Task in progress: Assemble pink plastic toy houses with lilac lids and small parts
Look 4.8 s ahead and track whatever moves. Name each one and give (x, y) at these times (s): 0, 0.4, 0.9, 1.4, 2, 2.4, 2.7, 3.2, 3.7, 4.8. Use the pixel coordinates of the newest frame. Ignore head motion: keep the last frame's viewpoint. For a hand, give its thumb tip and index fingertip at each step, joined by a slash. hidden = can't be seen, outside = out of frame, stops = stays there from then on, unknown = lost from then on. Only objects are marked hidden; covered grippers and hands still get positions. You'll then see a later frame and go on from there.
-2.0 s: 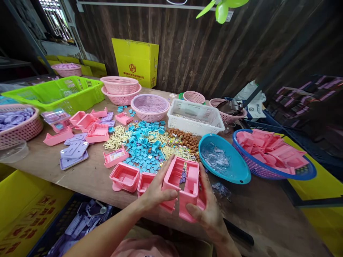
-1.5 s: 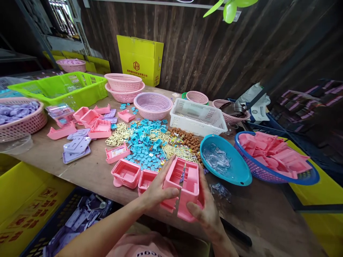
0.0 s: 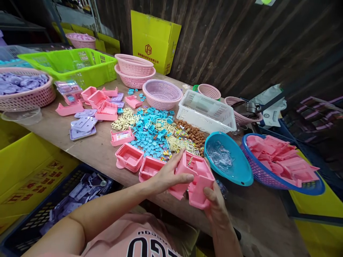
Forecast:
pink plastic toy house: (193, 178) (192, 178) (192, 180) (193, 179) (199, 179) (207, 178) (216, 177) (219, 201) (221, 209) (188, 195)
small black-handled hammer: (236, 232) (236, 232) (236, 232) (236, 232) (236, 232) (236, 232) (236, 232) (236, 232) hidden (217, 219)
left hand: (196, 179)/(187, 149) (198, 178)/(186, 149) (196, 178)/(187, 151) (198, 173)/(184, 151) (202, 170)/(191, 152) (207, 171)/(200, 162) (221, 207)/(200, 161) (208, 233)/(204, 173) unknown
right hand: (205, 186)/(202, 159) (204, 183)/(201, 158) (202, 182)/(196, 160) (201, 178)/(193, 161) (206, 179)/(203, 161) (209, 180)/(219, 163) (195, 188)/(243, 187) (232, 221)/(232, 184) (237, 233)/(239, 199) (226, 235)/(220, 214)

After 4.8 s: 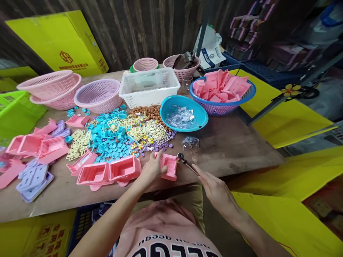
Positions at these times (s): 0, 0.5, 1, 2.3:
small black-handled hammer: (192, 168) (193, 166) (191, 191) (184, 161)
left hand: (164, 166)/(161, 151) (162, 163)/(160, 150) (162, 163)/(161, 150) (162, 173)/(154, 148)
right hand: (200, 175)/(191, 163) (202, 178)/(190, 164) (201, 192)/(186, 181) (190, 165)/(184, 155)

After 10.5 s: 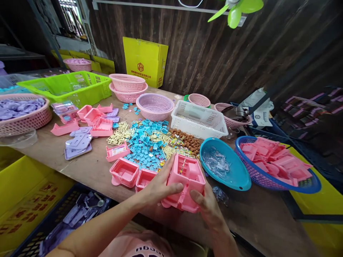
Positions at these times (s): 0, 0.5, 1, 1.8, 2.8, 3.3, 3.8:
pink plastic toy house: (186, 183) (186, 183) (187, 182) (194, 181) (218, 198) (213, 211) (209, 203)
left hand: (184, 187)/(178, 155) (188, 187)/(178, 153) (190, 183)/(178, 155) (194, 180)/(187, 153) (205, 229)/(201, 172) unknown

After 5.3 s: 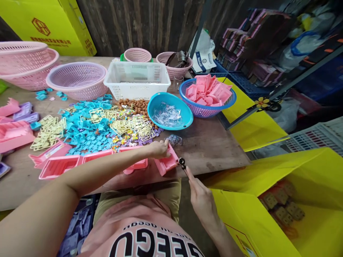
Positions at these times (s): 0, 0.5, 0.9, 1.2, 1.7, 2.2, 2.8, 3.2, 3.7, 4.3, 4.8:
pink plastic toy house: (167, 159) (166, 160) (166, 162) (167, 161) (171, 161) (171, 161) (165, 146) (166, 152) (171, 158) (160, 154) (158, 153)
small black-handled hammer: (188, 173) (184, 178) (193, 174) (193, 171) (191, 169) (194, 158) (204, 147) (208, 157) stops
left hand: (171, 156)/(166, 142) (172, 156)/(167, 145) (170, 161)/(172, 150) (173, 170)/(169, 139) (168, 174)/(173, 141) (169, 174)/(173, 140) (156, 148)/(160, 140) (157, 146)/(165, 151) (150, 169)/(156, 163) (125, 166)/(130, 157) (151, 166)/(152, 144)
right hand: (194, 183)/(189, 167) (187, 186)/(181, 169) (191, 179)/(188, 163) (192, 175)/(189, 162) (195, 173)/(191, 157) (196, 160)/(193, 148) (200, 142)/(202, 134) (162, 161)/(181, 137) (174, 166)/(180, 148) (168, 161)/(166, 142) (164, 117)/(167, 116)

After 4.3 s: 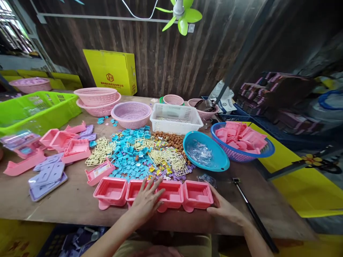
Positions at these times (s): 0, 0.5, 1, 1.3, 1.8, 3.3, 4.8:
pink plastic toy house: (197, 195) (198, 193) (200, 194) (204, 194) (205, 193) (198, 191) (193, 187)
small clear plastic window piece: hidden (199, 156) (219, 158) (224, 196) (218, 194) hidden hidden
left hand: (160, 200)/(166, 191) (190, 208)/(191, 182) (199, 193)/(197, 183) (204, 189)/(195, 191) (203, 190)/(194, 191) (199, 200)/(194, 176) (156, 149)/(158, 150)
right hand: (211, 206)/(202, 182) (197, 154)/(200, 153) (215, 158)/(218, 162) (227, 197)/(223, 189) (223, 194)/(218, 192) (216, 180)/(213, 182) (164, 153)/(155, 147)

